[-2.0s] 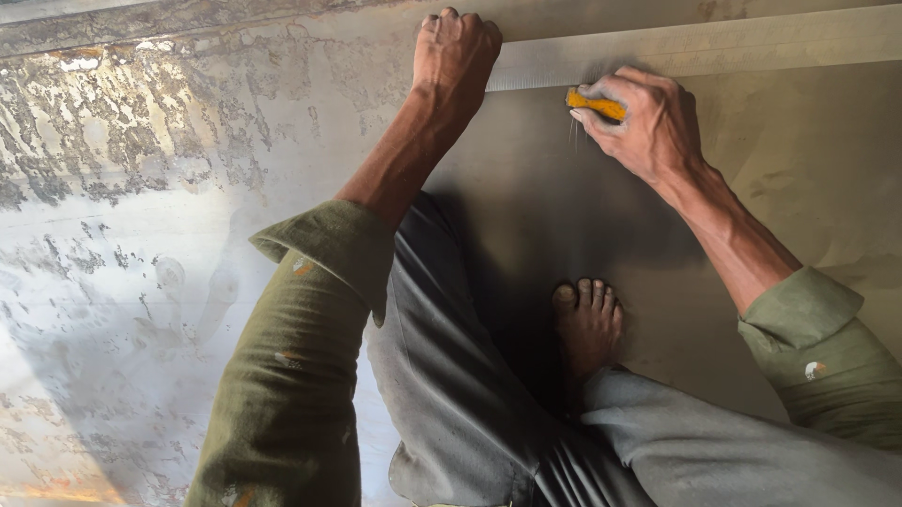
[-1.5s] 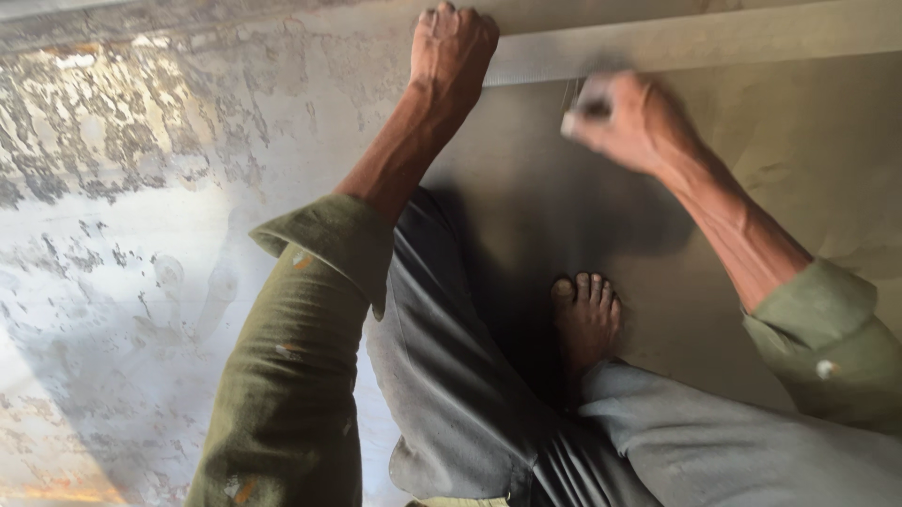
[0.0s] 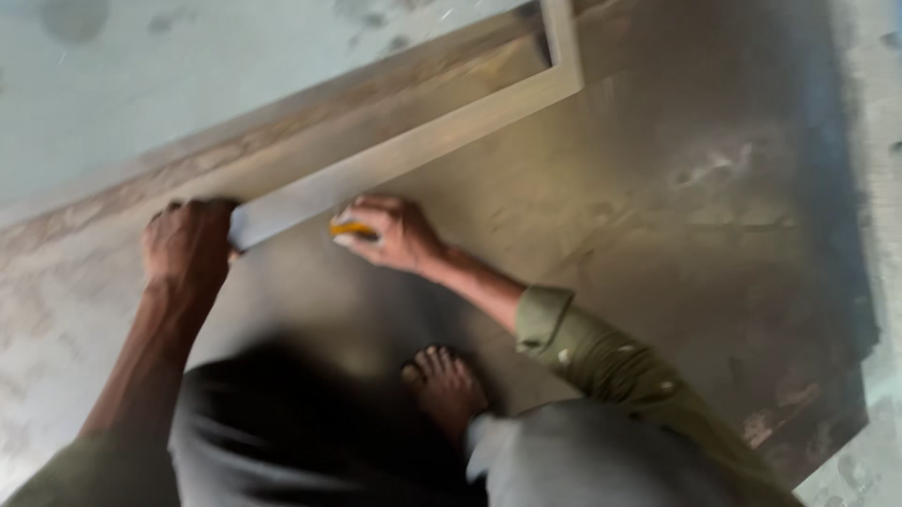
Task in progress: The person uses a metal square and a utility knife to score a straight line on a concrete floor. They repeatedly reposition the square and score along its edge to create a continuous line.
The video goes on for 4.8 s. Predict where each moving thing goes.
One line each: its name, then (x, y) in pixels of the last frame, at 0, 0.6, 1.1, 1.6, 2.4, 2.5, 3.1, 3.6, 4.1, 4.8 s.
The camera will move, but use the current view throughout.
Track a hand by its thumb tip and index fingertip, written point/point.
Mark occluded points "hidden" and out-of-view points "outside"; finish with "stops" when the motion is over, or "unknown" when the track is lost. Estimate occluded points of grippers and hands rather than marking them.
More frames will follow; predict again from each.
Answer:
L-shaped metal square: (416, 146) (406, 131) (398, 120) (437, 131) (408, 145) stops
yellow utility knife: (354, 231) (344, 232) (355, 241) (349, 254) (333, 238) (333, 225) (325, 223) (326, 219) (333, 220) (350, 259)
right hand: (341, 238)/(342, 223) (344, 241)/(344, 225) (346, 256)/(342, 239) (341, 259)/(336, 243) (322, 251)/(318, 235) (322, 240)/(319, 224) (318, 232)/(321, 218) (316, 253)/(307, 234) (333, 234)/(323, 217) (338, 263)/(335, 248)

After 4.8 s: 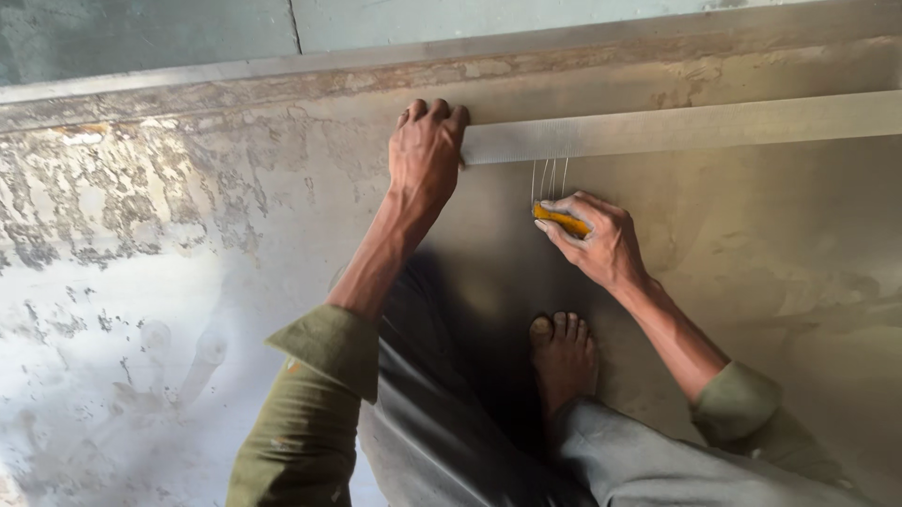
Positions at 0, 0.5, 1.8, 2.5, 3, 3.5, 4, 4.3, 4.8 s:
L-shaped metal square: (691, 127) (671, 127) (659, 130) (657, 131) (669, 130) (662, 129) (685, 133) (485, 138) (320, 160)
yellow utility knife: (561, 221) (562, 219) (540, 180) (533, 174) (540, 180) (532, 170) (615, 206) (742, 89) (517, 87)
left hand: (449, 151)/(458, 121) (448, 158)/(455, 123) (441, 136)/(453, 121) (443, 137)/(453, 121) (439, 137)/(453, 122) (441, 137)/(452, 124) (437, 152)/(441, 121) (275, 159)/(258, 112) (257, 187)/(264, 147)
right hand: (548, 219)/(552, 203) (545, 222)/(549, 208) (526, 189)/(529, 168) (519, 188)/(528, 175) (530, 187)/(530, 166) (522, 183)/(531, 170) (615, 212)/(635, 189) (691, 114)/(733, 83) (504, 129)/(527, 107)

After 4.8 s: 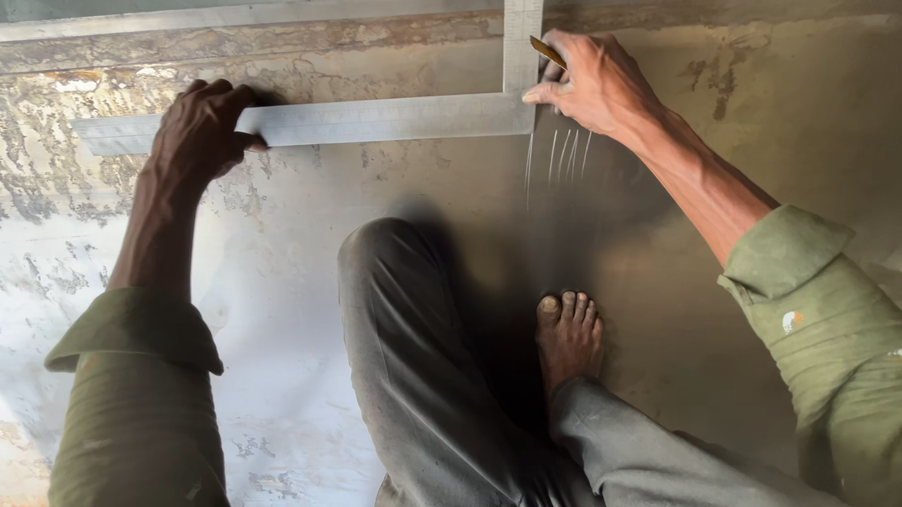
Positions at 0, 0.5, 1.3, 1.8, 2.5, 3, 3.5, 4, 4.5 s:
L-shaped metal square: (331, 121) (340, 118) (331, 118) (363, 104) (361, 129) (365, 123) (381, 148) (361, 129) (362, 130)
yellow utility knife: (547, 51) (550, 52) (537, 60) (533, 55) (553, 85) (549, 85) (567, 122) (562, 94) (582, 88)
left hand: (264, 147)/(272, 105) (267, 145)/(261, 103) (251, 145)/(251, 106) unknown
right hand: (529, 97)/(556, 74) (529, 95)/(559, 70) (528, 118)/(556, 49) (521, 100)/(525, 54) (541, 116)/(567, 69) (538, 116)/(565, 79) (542, 143)/(579, 102) (544, 132)/(583, 88) (533, 168)/(568, 146)

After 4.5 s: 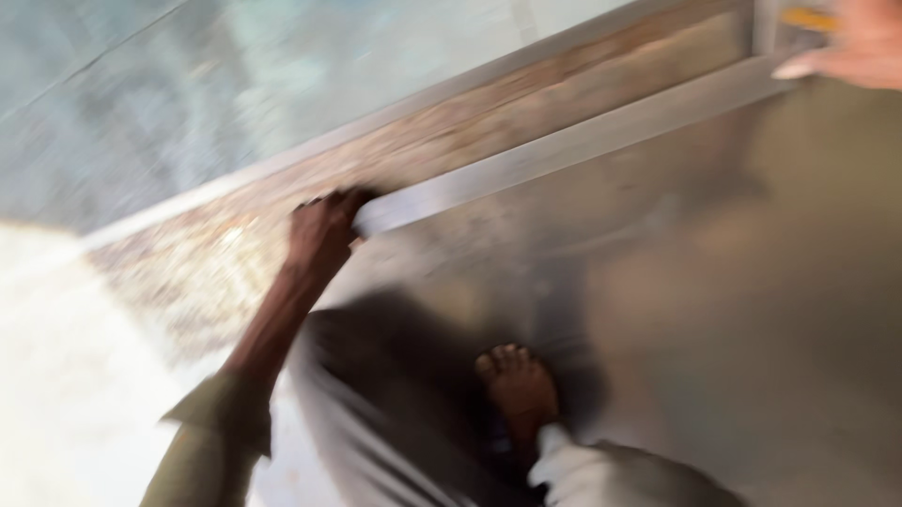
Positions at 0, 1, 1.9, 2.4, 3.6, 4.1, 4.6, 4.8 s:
L-shaped metal square: (571, 146) (535, 156) (550, 161) (543, 156) (527, 167) (539, 159) (541, 156) (551, 159)
yellow utility knife: (808, 20) (467, 218) (466, 228) (485, 251) (478, 337) (463, 222) (455, 219) (487, 339)
right hand: (759, 125)/(797, 88) (454, 229)/(458, 213) (456, 234)/(468, 217) (465, 280)/(473, 264) (454, 329)/(456, 297) (457, 235)/(458, 218) (458, 248)/(468, 234) (472, 336)/(476, 311)

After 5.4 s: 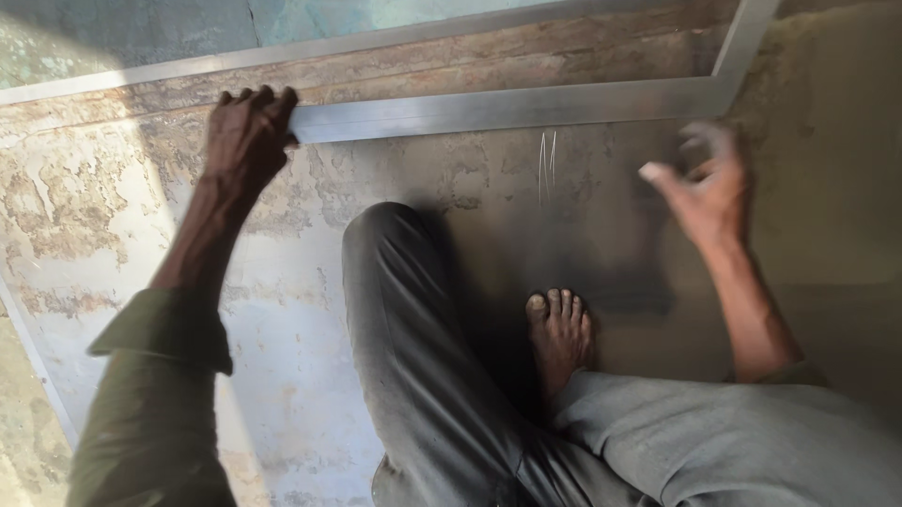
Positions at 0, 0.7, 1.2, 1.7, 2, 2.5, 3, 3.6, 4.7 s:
L-shaped metal square: (510, 108) (462, 121) stops
yellow utility knife: (622, 190) (700, 79) (705, 78) (706, 79) (702, 81) (699, 83) (560, 147) (552, 140) (560, 194)
left hand: (295, 140)/(287, 104) (261, 163)/(267, 129) (262, 164)/(251, 134) (253, 139)/(247, 142) (259, 147)/(247, 142) (261, 162)/(257, 132) (262, 162)/(252, 136) (260, 155)/(267, 130) (254, 152)/(264, 135)
right hand: (649, 168)/(689, 127) (659, 115)/(671, 97) (664, 110)/(672, 95) (665, 111)/(674, 99) (667, 111)/(677, 103) (659, 112)/(681, 98) (541, 155)/(553, 138) (528, 169)/(542, 163) (540, 220)/(539, 196)

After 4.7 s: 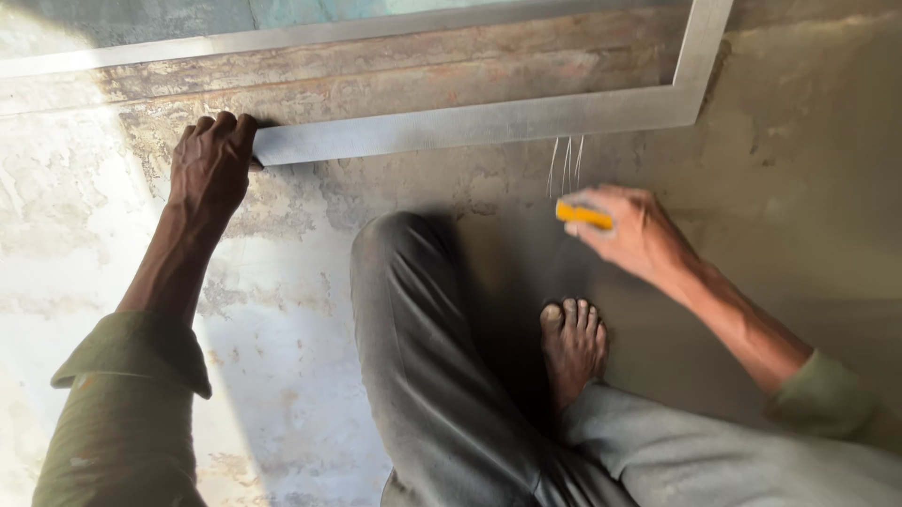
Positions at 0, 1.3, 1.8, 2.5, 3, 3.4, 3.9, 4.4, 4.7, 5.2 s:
L-shaped metal square: (476, 124) (478, 126) (478, 114) (476, 119) (483, 125) (482, 124) (483, 123) (484, 111) (486, 125) (492, 149)
yellow utility knife: (585, 215) (560, 161) (565, 159) (539, 174) (559, 161) (544, 160) (554, 271) (655, 265) (720, 242) (720, 218)
left hand: (246, 151)/(257, 133) (251, 145)/(250, 128) (249, 147)/(249, 132) (247, 142)/(260, 128) (249, 146)/(256, 129) (250, 144)/(253, 127) (248, 140)/(251, 127) (254, 146)/(252, 123) (256, 158)/(262, 125) (272, 119)/(283, 105)
right hand: (562, 242)/(561, 216) (547, 167)/(556, 152) (541, 192)/(546, 169) (538, 200)/(553, 197) (551, 173)/(555, 150) (535, 200)/(548, 191) (541, 275)/(545, 259) (634, 264)/(642, 249) (696, 237)/(720, 226) (712, 214)/(737, 198)

